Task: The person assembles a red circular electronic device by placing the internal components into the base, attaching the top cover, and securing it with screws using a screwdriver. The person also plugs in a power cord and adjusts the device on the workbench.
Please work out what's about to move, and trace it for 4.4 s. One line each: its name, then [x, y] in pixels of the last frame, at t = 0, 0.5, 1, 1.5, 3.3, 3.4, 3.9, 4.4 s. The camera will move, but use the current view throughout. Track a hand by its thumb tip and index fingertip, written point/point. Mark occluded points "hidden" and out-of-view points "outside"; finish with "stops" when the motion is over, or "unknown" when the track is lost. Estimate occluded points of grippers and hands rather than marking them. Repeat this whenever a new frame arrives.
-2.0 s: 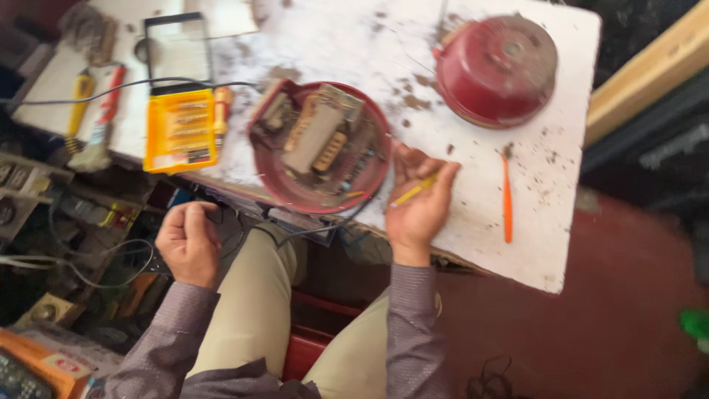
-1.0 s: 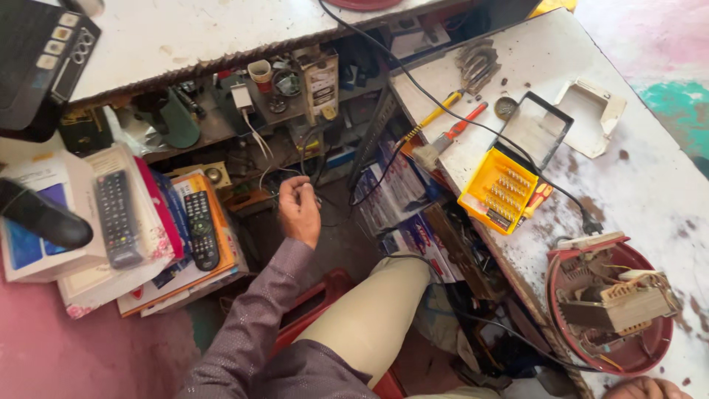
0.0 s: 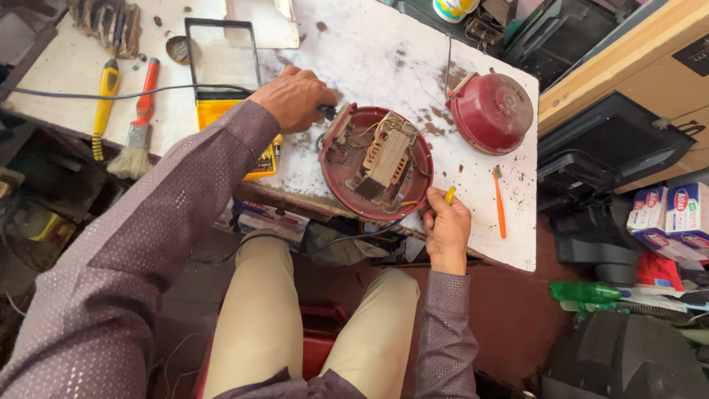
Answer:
red round device base with transformer: [377, 163] [387, 156] [387, 156] [390, 155] [379, 144] stops
small yellow screwdriver: [450, 196] [460, 173] [460, 175] [462, 174] hidden hidden hidden hidden
black cable with plug: [211, 86] [220, 99] [190, 85] [132, 143] outside outside outside hidden
left hand: [324, 118]/[337, 106] [333, 129]/[333, 118] [320, 112]/[346, 99] [129, 170]/[96, 107] outside outside outside [56, 249]/[85, 244]
right hand: [432, 190]/[429, 191] [445, 169]/[442, 176] [447, 169]/[442, 174] [448, 168]/[448, 176] [477, 194]/[469, 188] [483, 183]/[470, 181] [468, 172]/[465, 164] [478, 178]/[470, 187]

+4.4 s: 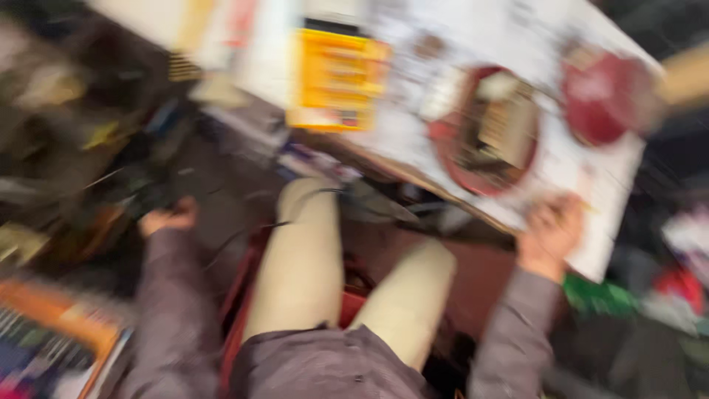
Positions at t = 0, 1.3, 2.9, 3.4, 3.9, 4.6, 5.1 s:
red round device base with transformer: [485, 131] [506, 175] [508, 148] stops
red vented dome cover: hidden hidden hidden outside [473, 80] [526, 158] [527, 158]
small yellow screwdriver: hidden [480, 241] hidden hidden [566, 298] [543, 348] [529, 296]
left hand: [126, 175]/[152, 174] [497, 119]/[496, 106] unknown
right hand: [583, 186]/[572, 194] [470, 228]/[462, 227] unknown

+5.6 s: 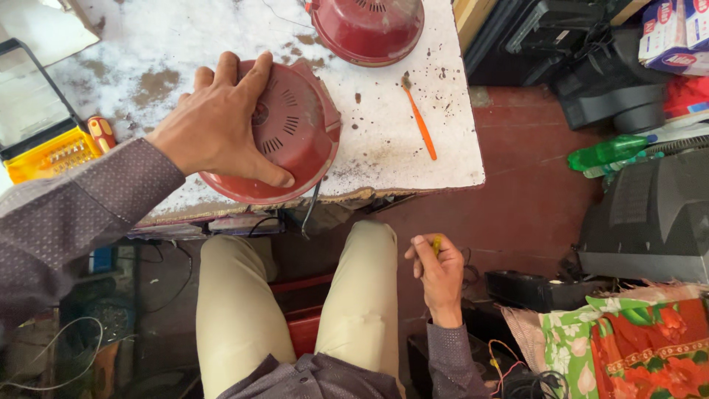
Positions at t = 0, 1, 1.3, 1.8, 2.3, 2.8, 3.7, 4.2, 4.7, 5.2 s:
small yellow screwdriver: [435, 244] [405, 238] [405, 239] [403, 240] [401, 243] [395, 223] [354, 158] [357, 159] [350, 164] [361, 151]
left hand: [281, 186]/[261, 55] [282, 182]/[259, 52] [283, 184]/[260, 55] [283, 183]/[266, 53] [278, 178]/[269, 52] [275, 167]/[235, 38] [226, 98]/[203, 68] [221, 96]/[198, 66] [222, 95]/[198, 64] [201, 72]/[213, 77]
right hand: [419, 239]/[415, 244] [387, 236]/[385, 242] [388, 237]/[385, 242] [386, 238]/[384, 244] [384, 240]/[382, 246] [374, 213]/[374, 211] [324, 156]/[346, 126] [324, 156]/[345, 128] [320, 157]/[341, 129] [339, 140]/[343, 137]

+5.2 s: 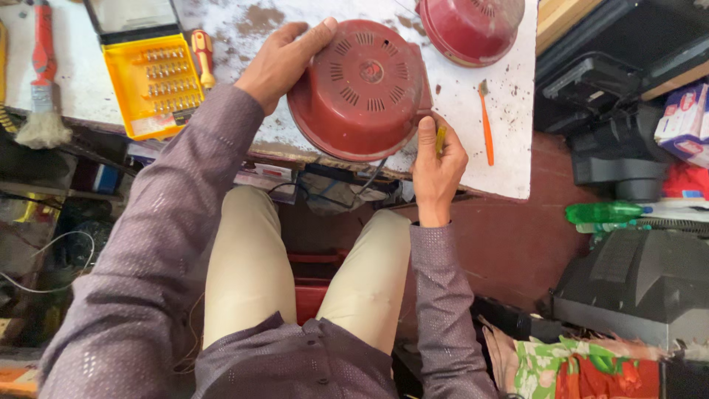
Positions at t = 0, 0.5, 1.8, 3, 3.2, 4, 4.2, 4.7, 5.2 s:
red round device base with transformer: hidden hidden [302, 137] [308, 137] [309, 136] [320, 110] [325, 125] [322, 137] [311, 145]
red vented dome cover: [359, 91] [367, 106] [327, 112] [339, 117] [337, 117] [362, 108] [373, 122] [379, 134] [371, 136]
small yellow screwdriver: [440, 137] [450, 102] [364, 5] outside [387, 32] [402, 187] [400, 206] [386, 217] [371, 222]
left hand: [344, 22]/[332, 31] [336, 85]/[297, 83] [290, 130]/[305, 140] [303, 122]/[302, 103] [305, 125]/[311, 116] [345, 150]/[323, 139] [350, 161]/[330, 154] [344, 173]/[328, 166] [327, 177]/[317, 166]
right hand: [428, 122]/[423, 121] [440, 88]/[426, 92] outside/[358, 63] outside/[375, 46] outside/[367, 48] [364, 180]/[403, 129] [363, 200]/[411, 142] [381, 203]/[390, 157] [367, 202]/[384, 162]

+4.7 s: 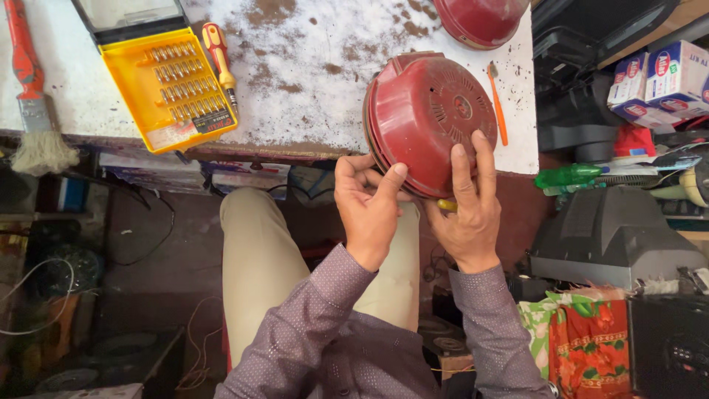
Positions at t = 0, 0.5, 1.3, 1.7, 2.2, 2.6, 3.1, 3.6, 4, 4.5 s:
red round device base with transformer: [372, 131] [357, 139] hidden hidden hidden hidden hidden hidden hidden hidden
red vented dome cover: [434, 124] [420, 126] [418, 112] [415, 111] [407, 111] [410, 110] [422, 108] [414, 109] stops
small yellow screwdriver: [446, 205] [427, 211] [477, 156] [513, 117] [485, 88] [515, 91] [515, 148] outside [586, 11] [528, 106]
left hand: [400, 166]/[377, 160] [375, 171]/[359, 160] [375, 150]/[365, 154] [377, 152]/[365, 155] [376, 151]/[365, 155] [378, 153]/[366, 156] [374, 142]/[368, 148] [372, 138]/[370, 149] [369, 138]/[367, 149] [410, 111]/[370, 122]
right hand: [430, 191]/[457, 147] [413, 192]/[445, 152] [602, 72]/[536, 128] [506, 103]/[461, 133] [520, 72]/[483, 133] [518, 65]/[480, 134] [512, 120]/[480, 135] outside/[491, 10] outside/[509, 56] [481, 125]/[456, 140]

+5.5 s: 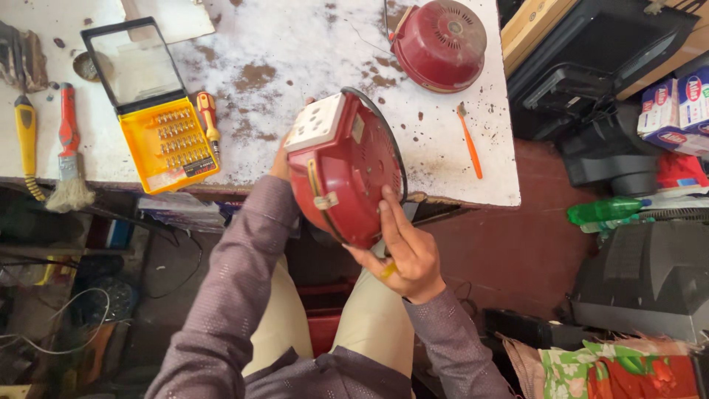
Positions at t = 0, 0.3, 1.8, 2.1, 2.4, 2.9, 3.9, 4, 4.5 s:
red round device base with transformer: [360, 166] [346, 156] [331, 166] [321, 155] [315, 150] [308, 149] [311, 147] [312, 146] [304, 139]
red vented dome cover: [310, 194] [288, 186] hidden hidden hidden hidden hidden hidden hidden
small yellow screwdriver: [388, 270] [383, 254] [413, 182] [405, 149] [402, 131] hidden [378, 97] stops
device's black power cord: [390, 133] [351, 137] hidden [332, 233] stops
left hand: [305, 85]/[358, 82] [311, 66]/[354, 62] [306, 208]/[251, 151] [310, 183]/[253, 148] [309, 182]/[249, 151] [307, 180]/[249, 149] [306, 181]/[253, 142] [307, 179]/[255, 142] [314, 205]/[244, 143]
right hand: [354, 243]/[385, 199] [366, 233]/[376, 192] [398, 178]/[394, 166] [415, 138]/[406, 140] [401, 137]/[401, 125] [232, 83]/[226, 75] [318, 16]/[317, 24] [339, 24]/[338, 29] [265, 172]/[259, 165]

